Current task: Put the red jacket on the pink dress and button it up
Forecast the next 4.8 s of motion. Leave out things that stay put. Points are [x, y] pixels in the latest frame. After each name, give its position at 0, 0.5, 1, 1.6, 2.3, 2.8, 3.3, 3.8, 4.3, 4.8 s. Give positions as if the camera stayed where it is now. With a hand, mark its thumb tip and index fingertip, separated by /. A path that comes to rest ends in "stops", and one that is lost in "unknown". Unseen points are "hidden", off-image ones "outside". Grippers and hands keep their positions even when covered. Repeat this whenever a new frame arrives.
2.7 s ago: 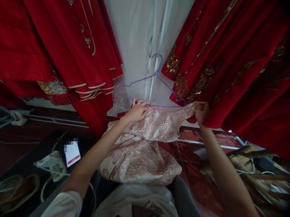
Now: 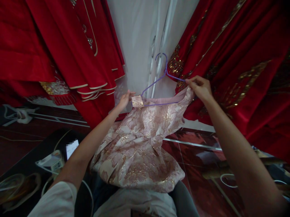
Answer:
pink brocade dress: [144, 139] [144, 139] [144, 140] [144, 143] [143, 145] [143, 146] stops
red jacket with gold clasps: hidden [125, 115] [116, 115] [121, 107] [136, 105] [135, 105] [139, 103] [143, 102] [145, 104] [148, 105]
purple wire hanger: [164, 81] [165, 81] [164, 81] [163, 81] [158, 79] [157, 78] [156, 78] [160, 77] [160, 77] [160, 75]
left hand: [130, 92]/[136, 95] [130, 114]/[128, 115] [126, 106]/[130, 100] [134, 85]/[132, 91] [146, 88]/[144, 91] [145, 90]/[143, 92] [144, 91]/[142, 91] [147, 93]/[144, 94] [148, 94]/[146, 94] [147, 94]/[146, 94]
right hand: [187, 81]/[187, 83] [186, 81]/[188, 83] [187, 81]/[188, 84] [186, 83]/[186, 86] [168, 89]/[170, 98] unknown

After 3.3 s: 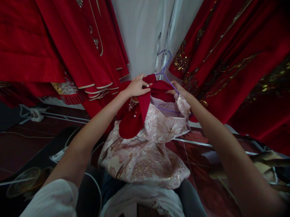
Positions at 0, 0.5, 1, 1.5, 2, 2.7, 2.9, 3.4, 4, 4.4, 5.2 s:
red jacket with gold clasps: [144, 101] [149, 101] [151, 103] [153, 103] [157, 102] [157, 100] [157, 100] [157, 100] [158, 99] [158, 99] [161, 103]
left hand: [149, 90]/[147, 90] [152, 91]/[149, 92] [153, 93]/[151, 92] [152, 93]/[151, 93] [151, 107]/[148, 107] [153, 107]/[154, 104] [153, 107]/[154, 105] [156, 106]/[155, 106] [156, 107]/[156, 107] [156, 107]/[156, 106] [150, 105]/[148, 107]
right hand: [166, 88]/[169, 86] [205, 90]/[202, 85] [195, 102]/[196, 99] [156, 102]/[159, 94] [162, 107]/[165, 103] [157, 106]/[159, 101] [157, 104]/[158, 101] stops

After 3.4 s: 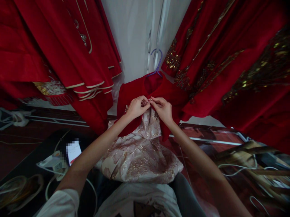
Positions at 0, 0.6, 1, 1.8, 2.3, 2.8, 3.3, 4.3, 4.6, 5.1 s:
red jacket with gold clasps: [150, 98] [151, 97] [151, 97] [154, 101] [154, 103] [154, 104] [152, 106] stops
left hand: [149, 104]/[148, 104] [149, 105]/[149, 105] [150, 105]/[149, 104] [143, 103]/[142, 105] [173, 119]/[172, 114] [160, 116]/[158, 109] [145, 114]/[146, 120] [132, 104]/[131, 103] stops

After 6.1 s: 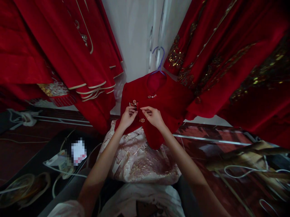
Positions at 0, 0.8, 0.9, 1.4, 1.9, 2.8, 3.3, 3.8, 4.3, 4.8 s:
left hand: [137, 112]/[135, 109] [136, 118]/[135, 116] [136, 118]/[136, 116] [136, 119]/[135, 116] [136, 118]/[135, 117] [136, 119]/[136, 117] [134, 117]/[134, 115] [138, 119]/[136, 118] [138, 120]/[138, 118] [139, 121]/[138, 119]
right hand: [144, 112]/[141, 109] [144, 125]/[146, 121] [143, 124]/[145, 121] [137, 116]/[136, 115] [141, 118]/[138, 116] [139, 117]/[138, 114] [141, 118]/[142, 114] [157, 120]/[155, 118] [159, 119]/[157, 117] [161, 118]/[159, 117]

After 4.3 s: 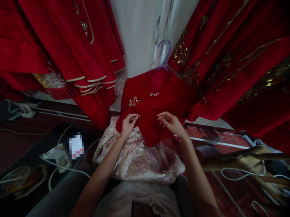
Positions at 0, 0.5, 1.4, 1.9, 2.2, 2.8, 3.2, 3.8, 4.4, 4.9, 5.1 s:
left hand: [137, 118]/[138, 115] [139, 119]/[138, 117] [138, 119]/[137, 118] [137, 119]/[136, 117] [137, 119]/[135, 118] [135, 103]/[136, 96] [139, 100]/[138, 100] [140, 97]/[141, 97] [156, 96]/[155, 95] stops
right hand: [160, 118]/[158, 116] [163, 118]/[161, 116] [162, 118]/[160, 117] [161, 118]/[159, 117] [161, 118]/[159, 117] [162, 119]/[160, 117] [164, 119]/[161, 117] [165, 118]/[162, 117] [165, 119]/[162, 117] [163, 118]/[161, 116] [165, 110]/[164, 106]

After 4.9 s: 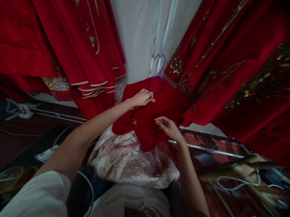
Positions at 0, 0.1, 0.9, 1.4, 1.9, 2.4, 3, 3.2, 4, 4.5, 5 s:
pink brocade dress: [131, 157] [131, 157] [131, 157] [138, 142] [139, 142] [138, 142] [142, 143] [141, 143] [140, 144] [138, 141] [138, 141]
red jacket with gold clasps: [150, 112] [150, 111] [156, 92] [157, 93] [120, 113] stops
purple wire hanger: [159, 75] [159, 75] [159, 75] [158, 80] [157, 80] [158, 81] [158, 82] [158, 82] [159, 82] stops
right hand: [157, 121]/[156, 120] [159, 115]/[159, 111] [175, 90]/[178, 93] [178, 91]/[180, 100] [182, 93]/[181, 95] [191, 104]/[190, 105] [187, 99]/[186, 100] [199, 104]/[199, 106] [179, 90]/[179, 91] [183, 89]/[182, 89] [183, 89]/[182, 89]

